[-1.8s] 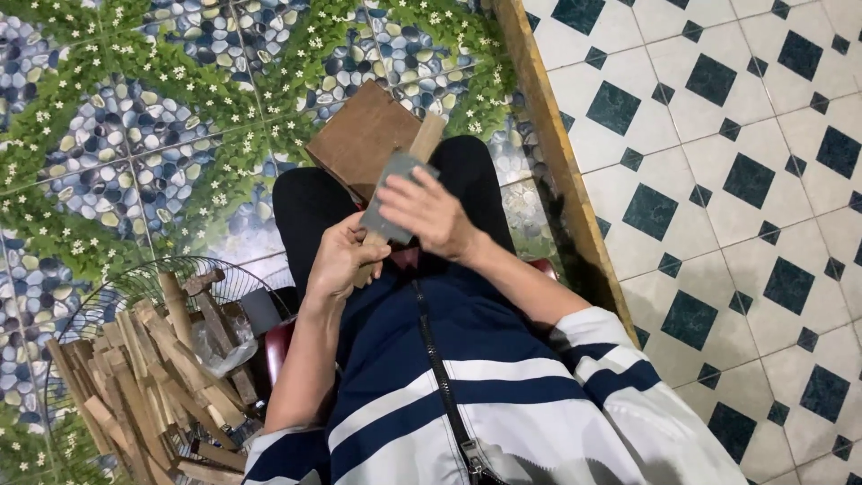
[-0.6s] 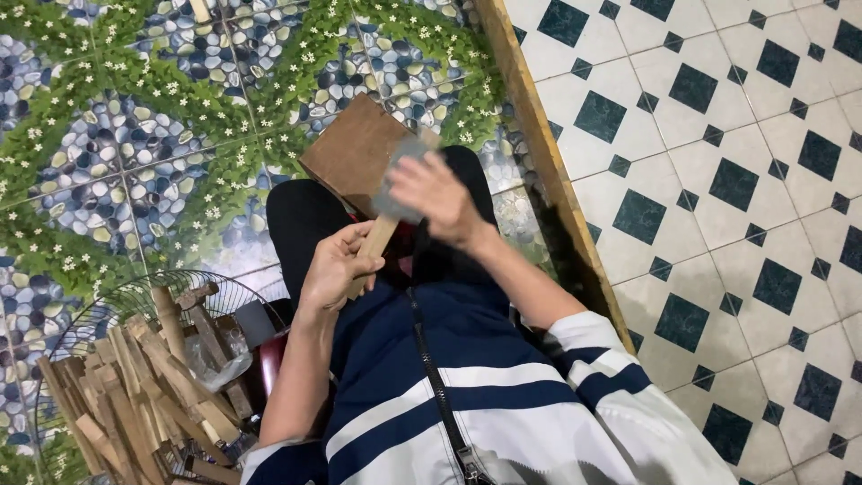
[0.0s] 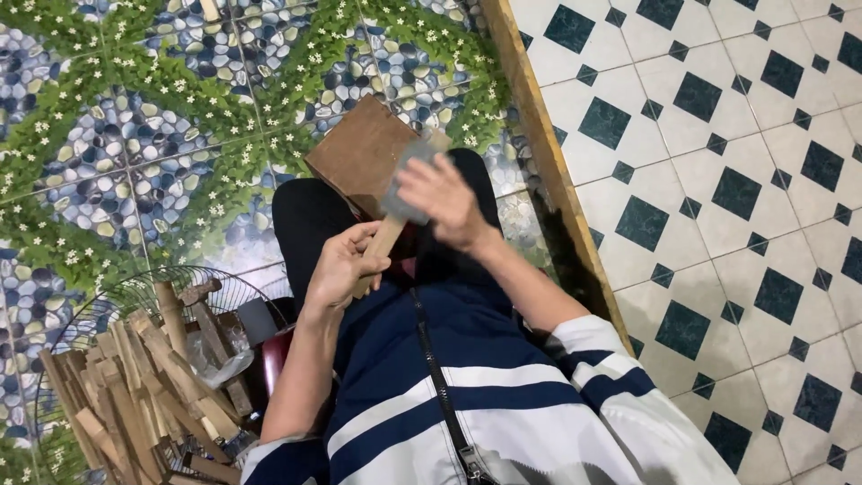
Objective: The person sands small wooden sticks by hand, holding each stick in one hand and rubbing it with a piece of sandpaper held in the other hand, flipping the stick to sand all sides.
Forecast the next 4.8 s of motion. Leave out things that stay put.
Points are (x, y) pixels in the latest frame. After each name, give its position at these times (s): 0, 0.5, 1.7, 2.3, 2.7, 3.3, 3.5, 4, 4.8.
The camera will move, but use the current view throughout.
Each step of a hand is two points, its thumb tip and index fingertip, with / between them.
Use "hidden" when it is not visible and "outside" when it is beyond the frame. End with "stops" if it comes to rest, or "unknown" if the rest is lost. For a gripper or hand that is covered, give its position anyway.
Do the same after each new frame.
flat light wooden stick: (397, 216) (392, 202) (345, 182) (407, 216) (402, 205) (406, 205) (406, 215) (403, 219) (417, 207)
gray sandpaper piece: (414, 182) (394, 219) (407, 205) (434, 147) (404, 205) (404, 209) (429, 150) (415, 169) (437, 139)
left hand: (387, 261)/(385, 227) (378, 256)/(381, 214) (357, 221)/(358, 210) (398, 260)/(405, 223) (394, 254)/(400, 217) (394, 258)/(401, 225) (398, 261)/(404, 226) (394, 263)/(400, 228) (405, 254)/(406, 217)
right hand: (437, 229)/(397, 185) (412, 265)/(374, 231) (412, 208)/(403, 194) (421, 186)/(407, 163) (404, 257)/(381, 229) (406, 254)/(385, 228) (419, 200)/(403, 171) (411, 214)/(395, 186) (426, 191)/(414, 159)

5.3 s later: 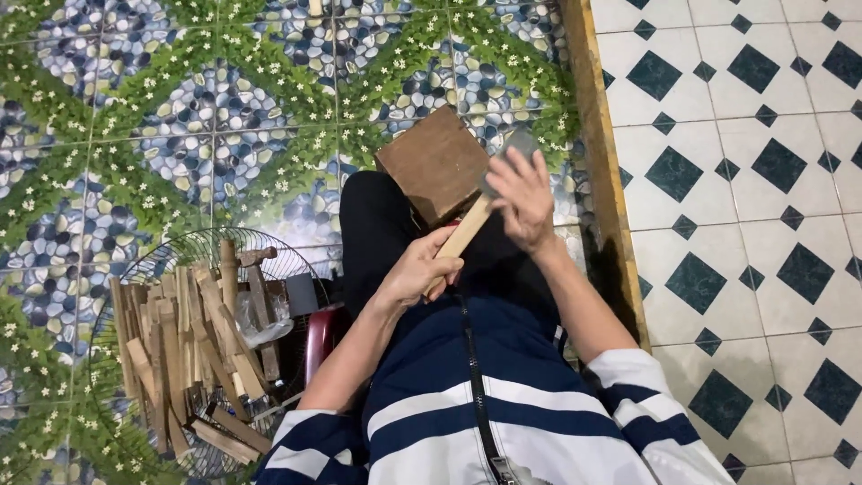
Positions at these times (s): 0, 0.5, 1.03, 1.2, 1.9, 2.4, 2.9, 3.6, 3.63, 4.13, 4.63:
flat light wooden stick: (475, 218) (461, 224) (458, 225) (459, 221) (457, 218) (455, 217) (456, 214) (459, 214) (459, 215) (459, 219) (458, 205)
gray sandpaper piece: (510, 164) (496, 177) (487, 181) (503, 163) (528, 143) (483, 183) (472, 208) (501, 157) (504, 155) (512, 154) (454, 249)
left hand: (457, 265)/(463, 228) (447, 263)/(453, 227) (444, 267)/(450, 232) (442, 267)/(449, 232) (431, 244)/(441, 232) (432, 239)/(442, 217) (433, 244)/(441, 216) stops
right hand: (489, 210)/(482, 178) (479, 220)/(472, 190) (474, 220)/(468, 191) (481, 209)/(476, 178) (518, 170)/(512, 145) (462, 226)/(460, 194) (456, 247)/(449, 216) (479, 203)/(473, 174) (481, 198)/(476, 169) (492, 184)/(487, 160) (438, 295)/(428, 268)

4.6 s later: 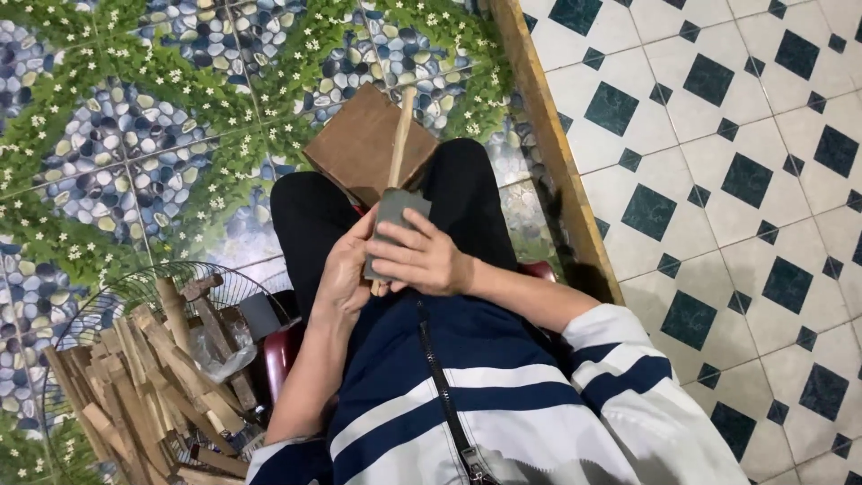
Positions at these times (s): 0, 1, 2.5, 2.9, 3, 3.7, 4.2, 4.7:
gray sandpaper piece: (396, 234) (394, 213) (452, 99) (393, 209) (413, 158) (426, 122) (421, 131) (396, 207)
left hand: (378, 235)/(384, 201) (369, 230)/(380, 208) (380, 235)/(388, 212) (387, 256)/(390, 221) (389, 261)/(393, 216) (388, 262)/(391, 205) (385, 261)/(393, 211) (352, 216)/(385, 237)
right hand: (389, 286)/(372, 260) (387, 260)/(369, 232) (444, 110)/(434, 100) (390, 255)/(373, 225) (401, 203)/(389, 172) (410, 171)/(402, 138) (411, 176)/(401, 145) (387, 259)/(371, 226)

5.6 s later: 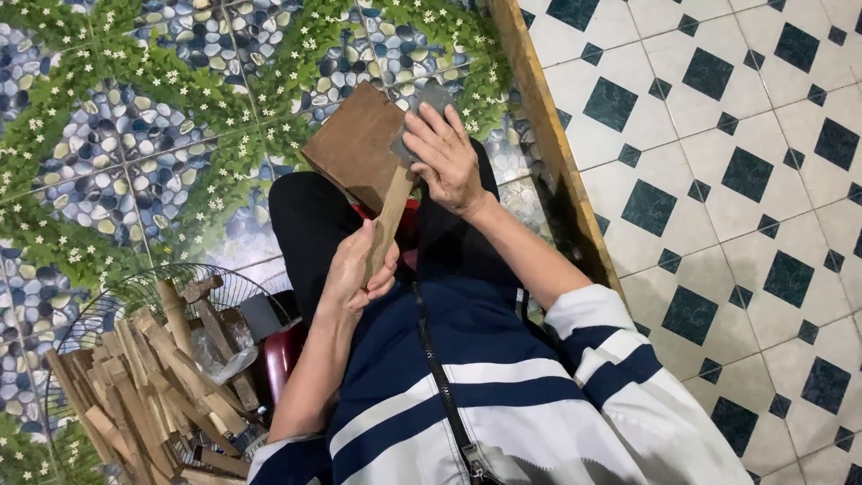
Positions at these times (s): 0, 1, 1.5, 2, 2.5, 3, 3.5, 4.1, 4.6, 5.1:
gray sandpaper piece: (422, 124) (413, 145) (417, 128) (419, 130) (390, 228) (388, 201) (400, 189) (398, 205) (442, 100) (386, 224)
left hand: (362, 216)/(394, 238) (361, 223)/(396, 224) (376, 232)/(394, 211) (381, 234)/(394, 207) (361, 222)/(373, 199) (359, 224)/(371, 198) (367, 224)/(381, 200) (369, 223)/(381, 197) (387, 232)/(395, 205) (369, 227)/(378, 206)
right hand: (409, 174)/(398, 137) (403, 192)/(394, 160) (404, 173)/(397, 142) (407, 167)/(399, 143) (387, 272)/(370, 243) (385, 243)/(370, 210) (397, 238)/(382, 204) (394, 247)/(380, 216) (436, 132)/(427, 105) (387, 269)/(369, 241)

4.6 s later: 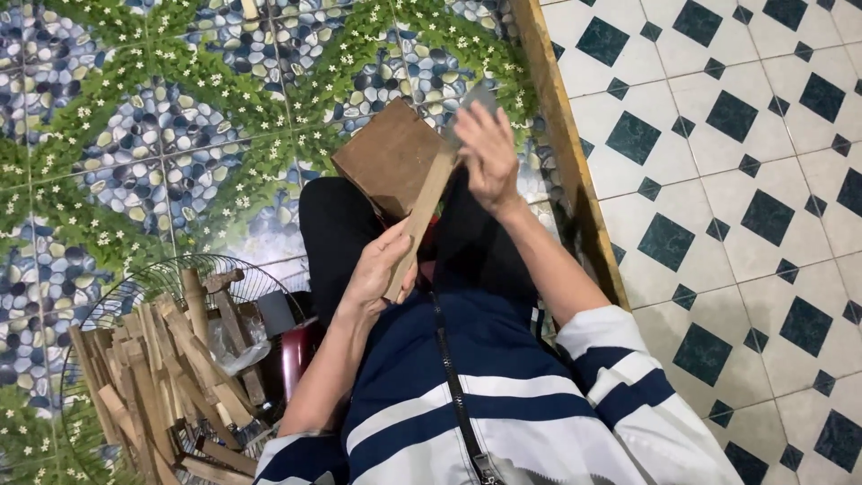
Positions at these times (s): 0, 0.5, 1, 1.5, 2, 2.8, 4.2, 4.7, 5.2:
flat light wooden stick: (426, 206) (407, 197) (406, 204) (414, 208) (412, 210) (399, 212) (406, 224) (398, 216) (406, 218)
gray sandpaper piece: (469, 117) (407, 230) (408, 205) (438, 132) (442, 128) (408, 212) (427, 179) (400, 215) (408, 224)
left hand: (406, 238)/(415, 213) (389, 232)/(398, 213) (392, 234)/(395, 212) (398, 239)/(404, 211) (395, 242)/(402, 214) (384, 242)/(389, 214) (387, 248)/(400, 228) (377, 246)/(388, 227) (382, 247)/(396, 230)
right hand: (461, 147)/(454, 121) (404, 274)/(389, 245) (408, 249)/(389, 215) (424, 188)/(414, 152) (427, 181)/(418, 146) (399, 252)/(389, 223) (414, 219)/(408, 191) (398, 252)/(386, 224) (397, 266)/(386, 238)

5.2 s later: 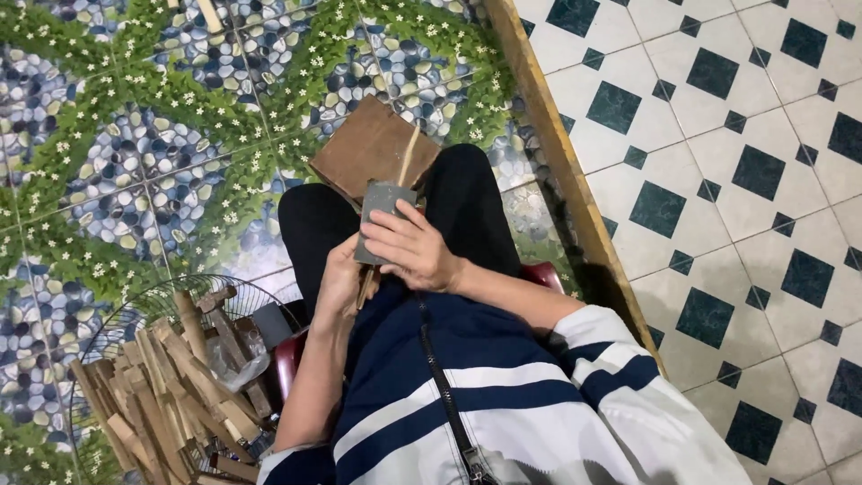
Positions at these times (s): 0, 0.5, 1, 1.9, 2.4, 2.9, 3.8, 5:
gray sandpaper piece: (385, 224) (400, 189) (416, 154) (382, 219) (437, 132) (416, 162) (417, 214) (385, 211)
left hand: (367, 247)/(379, 228) (385, 247)/(395, 217) (383, 275)/(397, 220) (370, 269)/(385, 229) (379, 273)/(394, 224) (381, 274)/(387, 224) (381, 251)/(372, 223) (377, 259)/(379, 228)
right hand: (378, 268)/(364, 241) (470, 143)/(466, 117) (407, 203)/(396, 170) (378, 261)/(364, 233) (427, 166)/(422, 136) (407, 208)/(396, 176) (391, 223)/(389, 221) (395, 239)/(365, 215)

